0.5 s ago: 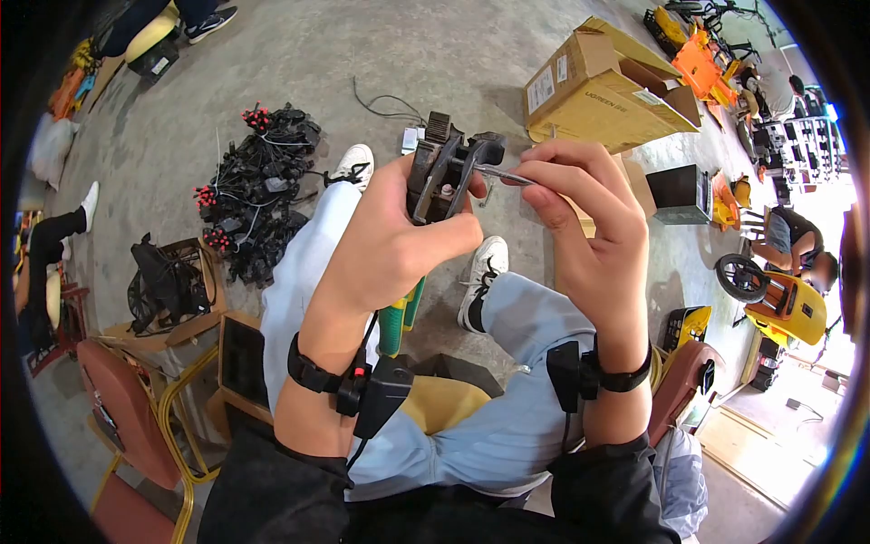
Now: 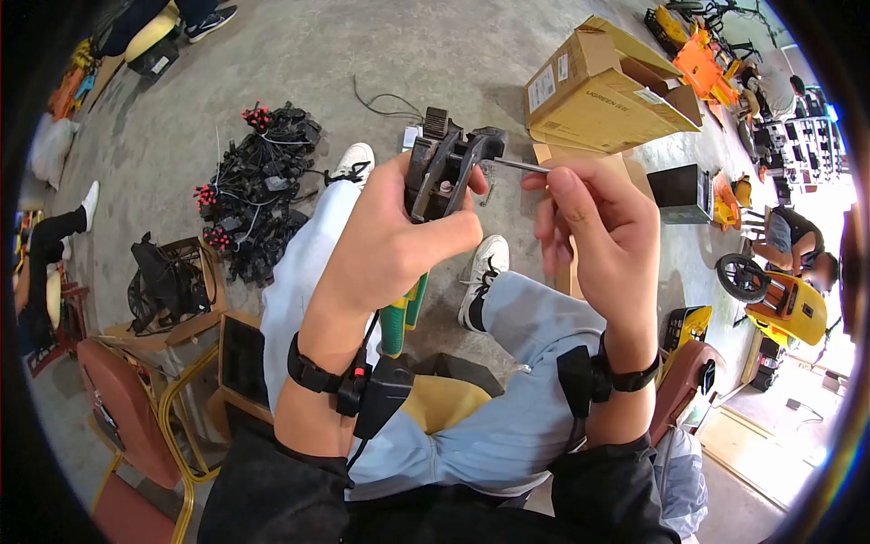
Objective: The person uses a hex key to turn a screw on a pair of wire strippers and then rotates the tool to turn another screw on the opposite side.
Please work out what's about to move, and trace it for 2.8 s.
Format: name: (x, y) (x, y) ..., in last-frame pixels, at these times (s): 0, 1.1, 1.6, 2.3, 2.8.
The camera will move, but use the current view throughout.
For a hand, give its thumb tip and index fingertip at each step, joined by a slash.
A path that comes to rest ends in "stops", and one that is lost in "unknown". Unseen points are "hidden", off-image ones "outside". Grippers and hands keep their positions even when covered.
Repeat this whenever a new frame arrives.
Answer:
silver metal hex key: (531, 169) (515, 178) (527, 169) (517, 176) (521, 178)
right hand: (552, 184)/(530, 189) (534, 192)/(533, 173) (548, 187)/(524, 195) (532, 191)/(523, 185) (538, 193)/(530, 186)

